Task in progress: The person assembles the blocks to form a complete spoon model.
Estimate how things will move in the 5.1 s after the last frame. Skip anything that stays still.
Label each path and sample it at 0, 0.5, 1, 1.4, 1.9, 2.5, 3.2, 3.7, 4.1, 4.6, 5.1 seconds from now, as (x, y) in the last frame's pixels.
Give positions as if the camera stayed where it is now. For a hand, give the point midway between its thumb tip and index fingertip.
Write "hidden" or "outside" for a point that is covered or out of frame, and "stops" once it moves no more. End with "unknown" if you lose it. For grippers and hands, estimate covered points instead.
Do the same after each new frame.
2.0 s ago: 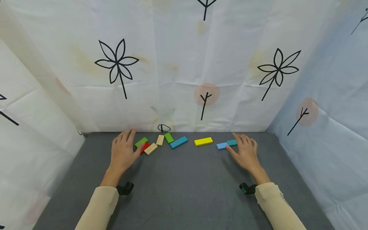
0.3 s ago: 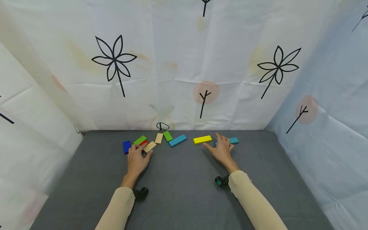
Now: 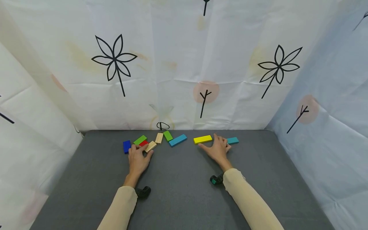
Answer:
long yellow block: (203, 139) (202, 139) (202, 138) (199, 140) (190, 155) (184, 170) stops
right hand: (206, 139) (201, 139) (200, 139) (199, 140) (189, 155) (182, 172) (182, 171) (183, 171) (183, 171) stops

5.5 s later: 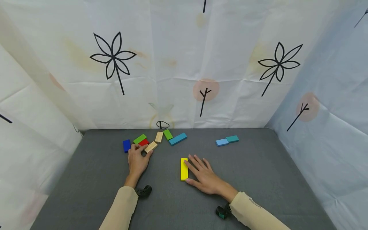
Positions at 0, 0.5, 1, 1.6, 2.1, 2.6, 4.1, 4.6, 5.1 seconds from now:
natural wood block: (151, 147) (151, 147) (151, 147) (154, 148) (172, 152) (181, 154) stops
left hand: (148, 149) (148, 149) (148, 149) (152, 150) (169, 154) (178, 155) (179, 158) stops

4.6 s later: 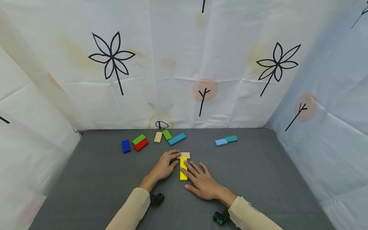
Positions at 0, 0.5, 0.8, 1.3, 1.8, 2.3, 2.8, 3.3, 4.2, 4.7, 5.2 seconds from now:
red block: (141, 145) (141, 145) (141, 145) (141, 145) (141, 145) (141, 145) (142, 145) (142, 146) (151, 147) (161, 153) (164, 159)
left hand: (179, 158) (179, 160) (177, 158) (175, 157) (165, 147) (143, 144) (141, 146) (140, 147) (150, 148) (160, 154) (164, 160)

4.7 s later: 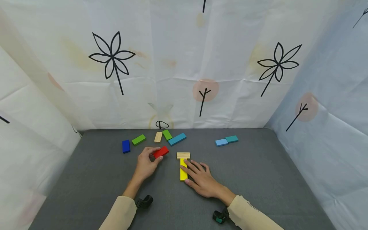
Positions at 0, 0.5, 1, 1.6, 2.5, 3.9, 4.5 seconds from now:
red block: (161, 153) (164, 159) (165, 159) (165, 159) (166, 164) (165, 167) (165, 168)
left hand: (160, 154) (164, 160) (164, 160) (164, 161) (166, 166) (167, 168) (168, 170)

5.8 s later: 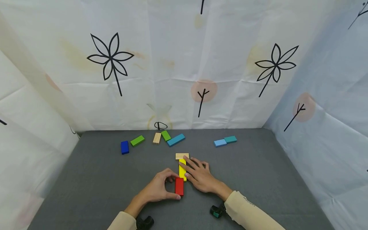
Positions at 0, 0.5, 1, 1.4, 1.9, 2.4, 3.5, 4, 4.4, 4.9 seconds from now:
left hand: (180, 188) (183, 191) (183, 193) (183, 194) (182, 193) (183, 193) (127, 144) (123, 148) stops

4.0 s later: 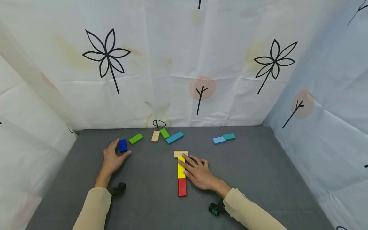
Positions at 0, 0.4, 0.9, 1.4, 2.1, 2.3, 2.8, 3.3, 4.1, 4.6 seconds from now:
dark blue block: (123, 146) (123, 146) (123, 147) (135, 156) (166, 177) (172, 183) (180, 196) (182, 200) (184, 207) (183, 207)
left hand: (121, 146) (120, 147) (120, 147) (133, 156) (166, 179) (173, 185) (182, 197) (185, 201) (185, 207) (186, 210)

